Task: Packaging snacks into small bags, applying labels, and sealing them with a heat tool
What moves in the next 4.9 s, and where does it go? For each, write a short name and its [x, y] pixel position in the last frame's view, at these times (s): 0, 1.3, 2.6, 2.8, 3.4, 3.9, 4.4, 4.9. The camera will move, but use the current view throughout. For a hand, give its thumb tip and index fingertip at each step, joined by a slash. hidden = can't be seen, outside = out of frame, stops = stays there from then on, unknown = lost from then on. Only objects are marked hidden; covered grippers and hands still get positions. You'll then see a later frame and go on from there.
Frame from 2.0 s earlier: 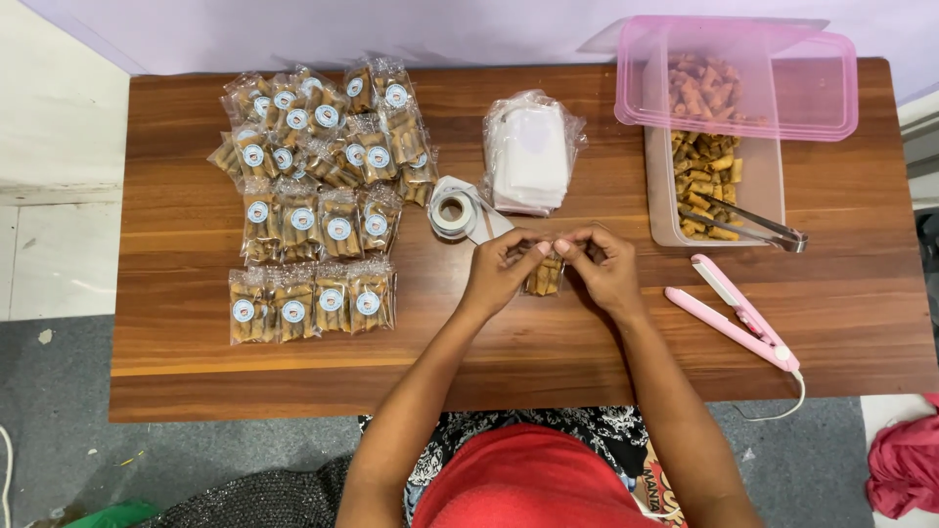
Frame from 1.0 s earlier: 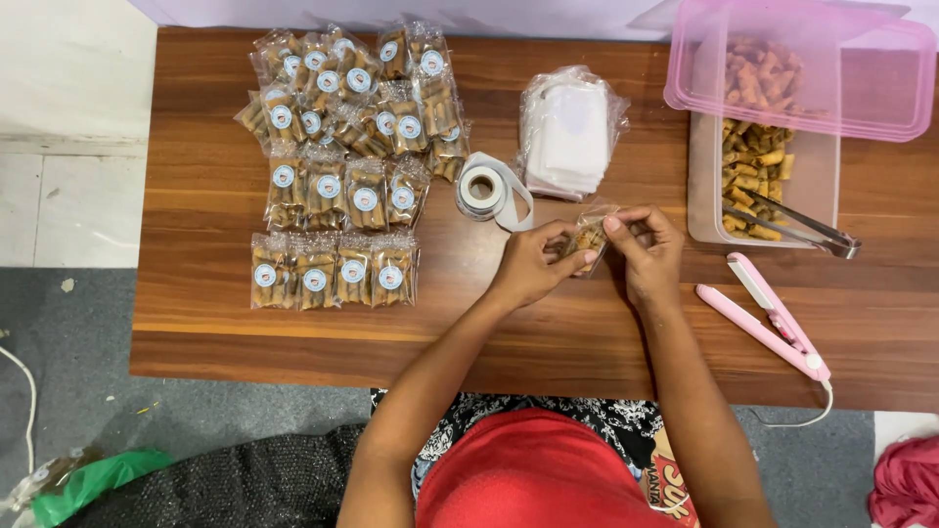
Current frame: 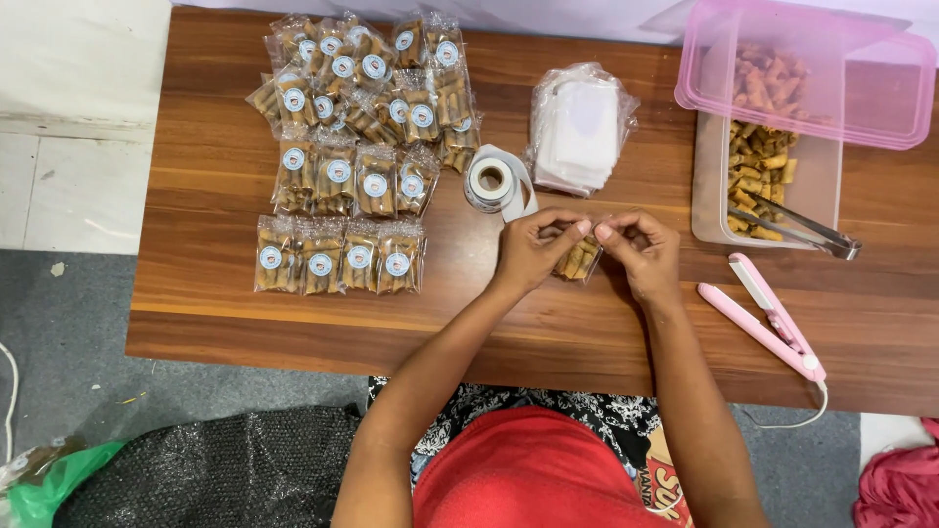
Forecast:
small clear bag of snacks: [578, 255] [577, 248] [601, 258] [610, 261] [605, 257] [592, 252] stops
pink heat sealing iron: [766, 320] [766, 320] [766, 320] [765, 317] [753, 322] [681, 285] [634, 269] [631, 260]
left hand: [587, 226]/[587, 212] [579, 216]/[581, 217] [601, 229]/[605, 232] [612, 233]/[614, 237] [605, 225]/[611, 226] [595, 223]/[601, 222] stops
right hand: [597, 227]/[606, 224] [600, 223]/[600, 220] [697, 277]/[724, 248] [757, 302]/[804, 267] [753, 329]/[787, 295] [682, 299]/[698, 269] [626, 284]/[655, 262] [618, 276]/[644, 262]

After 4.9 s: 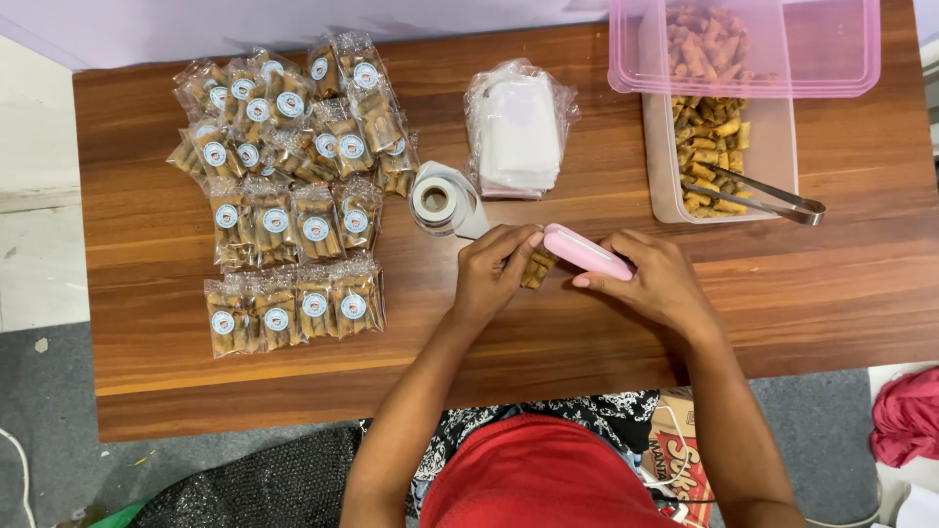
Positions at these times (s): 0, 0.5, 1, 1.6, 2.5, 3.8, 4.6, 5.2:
small clear bag of snacks: [537, 264] [537, 265] [539, 263] [532, 253] [534, 252] [541, 256] [516, 251] [516, 255]
pink heat sealing iron: [596, 257] [597, 252] [597, 251] [611, 229] [624, 243] [624, 243] [617, 230] [579, 253]
left hand: [537, 233]/[545, 230] [539, 234]/[539, 223] [543, 241]/[539, 223] [531, 243]/[520, 220] [547, 262]/[543, 249] [539, 244]/[536, 232] [518, 234]/[513, 225] [521, 232]/[516, 220]
right hand: [580, 282]/[604, 263] [581, 278]/[600, 261] [582, 278]/[601, 259] [592, 256]/[626, 220] [560, 247]/[561, 233] [562, 247]/[563, 241] [598, 241]/[637, 210] [575, 279]/[579, 237]

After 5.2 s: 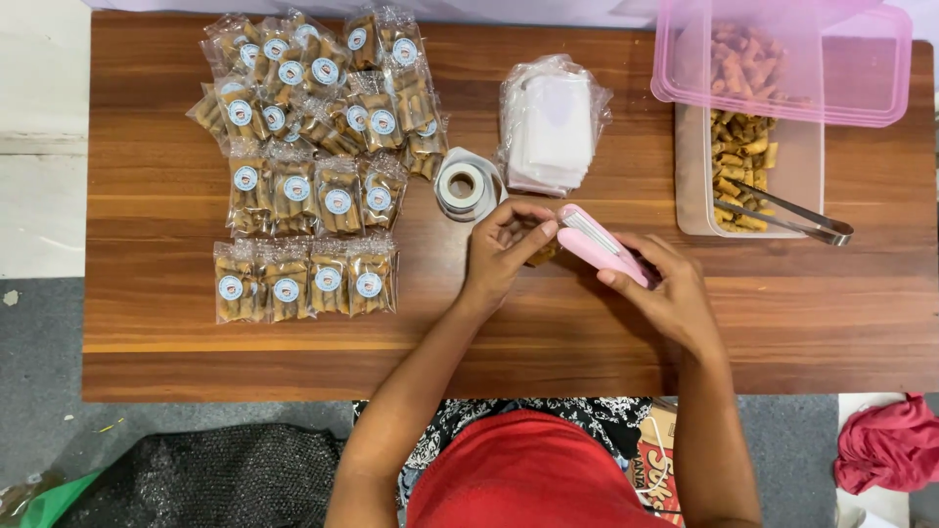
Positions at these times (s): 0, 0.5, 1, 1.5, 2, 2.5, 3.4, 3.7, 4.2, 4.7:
small clear bag of snacks: [544, 248] [545, 246] [547, 245] [550, 239] [549, 247] [547, 250] [551, 245] [548, 248] [564, 248] [556, 228]
pink heat sealing iron: [607, 252] [603, 246] [604, 245] [623, 232] [594, 242] [593, 244] [664, 270] [700, 291] [721, 310] [721, 310]
right hand: [601, 277]/[608, 236] [603, 264]/[607, 236] [602, 263]/[609, 238] [622, 253]/[622, 221] [597, 260]/[600, 232] [593, 260]/[598, 234] [647, 292]/[679, 252] [685, 312]/[719, 276] [602, 280]/[621, 249] [547, 260]/[567, 234]

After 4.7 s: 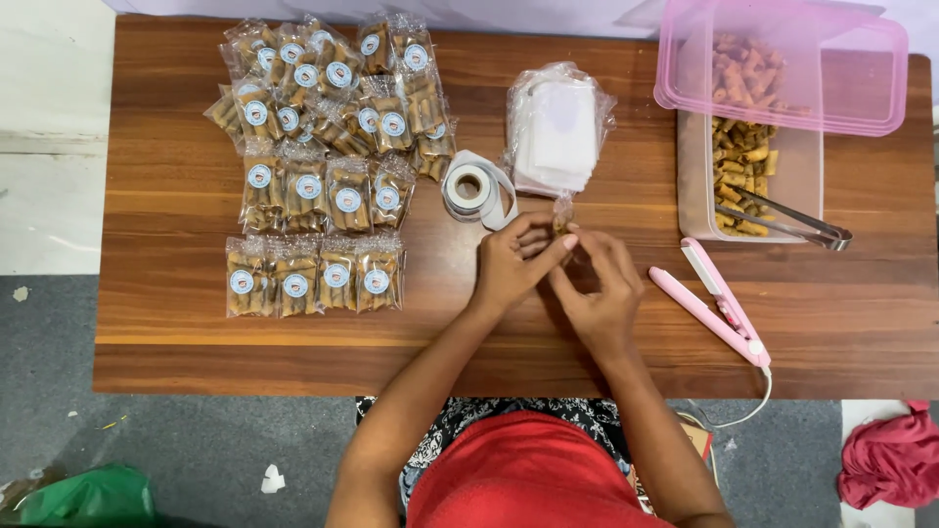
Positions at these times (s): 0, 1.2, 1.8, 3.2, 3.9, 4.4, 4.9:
small clear bag of snacks: [562, 226] [548, 250] hidden hidden hidden [552, 254] [552, 254]
round blue sticker label: hidden hidden hidden [492, 205] [502, 230] [543, 234] [588, 220]
left hand: [570, 237]/[561, 218] [507, 215]/[491, 201] [491, 192]/[468, 198] [487, 197]/[489, 203] [483, 191]/[484, 195] [520, 197]/[501, 182] [514, 218]/[512, 192]
right hand: [553, 258]/[572, 232] [564, 246]/[577, 230] [498, 228]/[503, 199] [495, 211]/[492, 200] [503, 227]/[503, 227] [551, 239]/[555, 236] [593, 229]/[601, 223]

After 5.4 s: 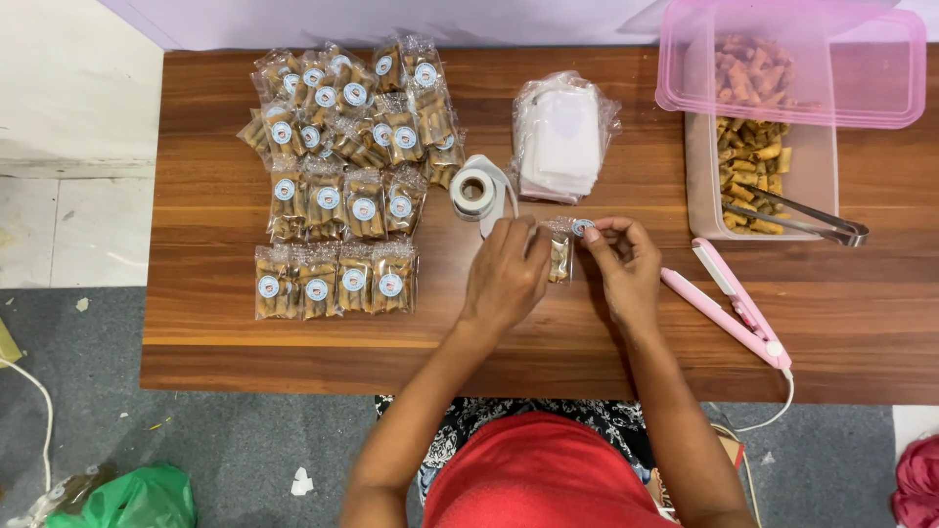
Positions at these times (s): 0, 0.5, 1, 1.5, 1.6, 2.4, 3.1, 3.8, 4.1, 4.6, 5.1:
small clear bag of snacks: [556, 254] [557, 239] [555, 230] [558, 232] [559, 232] [559, 232] [558, 231] [571, 235] [569, 237] [427, 257] [403, 270]
round blue sticker label: [581, 227] [584, 224] [567, 236] [564, 237] [563, 237] [561, 237] [563, 234] [575, 239] [573, 240] [436, 255] [409, 269]
left hand: [543, 245]/[544, 229] [561, 254]/[542, 210] [546, 232]/[535, 207] [550, 237]/[541, 211] [551, 237]/[542, 212] [549, 240]/[541, 213] [559, 239]/[541, 214] [566, 244]/[555, 217] [553, 240]/[549, 216] [409, 307]/[385, 290] [342, 319]/[320, 310]
right hand: [590, 229]/[597, 222] [591, 228]/[598, 221] [578, 229]/[580, 223] [571, 230]/[572, 224] [571, 231]/[571, 226] [566, 232]/[567, 228] [585, 222]/[610, 193] [590, 227]/[610, 200] [569, 240]/[606, 200] [423, 264]/[442, 225] [343, 296]/[339, 277]

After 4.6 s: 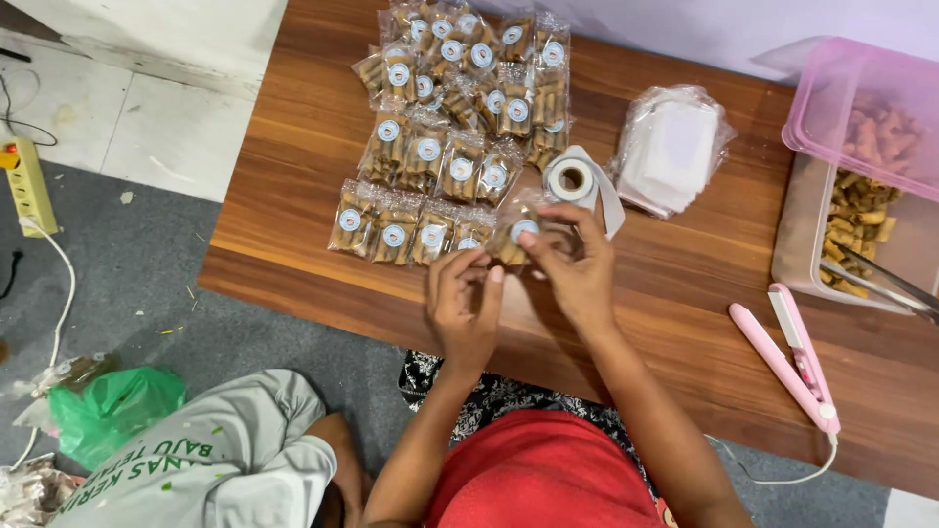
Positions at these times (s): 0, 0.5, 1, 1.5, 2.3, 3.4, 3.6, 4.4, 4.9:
small clear bag of snacks: [519, 230] [492, 237] [464, 244] [476, 244] stops
round blue sticker label: [524, 232] [494, 238] [464, 244] [473, 246] stops
empty clear plastic bag: hidden hidden hidden hidden hidden [664, 237] [683, 240] [673, 266] [678, 268]
left hand: [498, 272]/[480, 251] [421, 268]/[402, 255] [412, 261]/[393, 249] [601, 220]/[596, 189] [682, 217]/[699, 168] [673, 232]/[673, 224] [676, 231]/[680, 229] [687, 261]/[700, 223] [685, 266]/[691, 244]
right hand: [522, 235]/[551, 202] [435, 245]/[434, 226] [457, 247]/[459, 224] [706, 192]/[710, 195] [730, 177]/[719, 181] [679, 244]/[683, 232] [691, 252]/[690, 254] [700, 263]/[707, 257] [708, 270]/[729, 263]

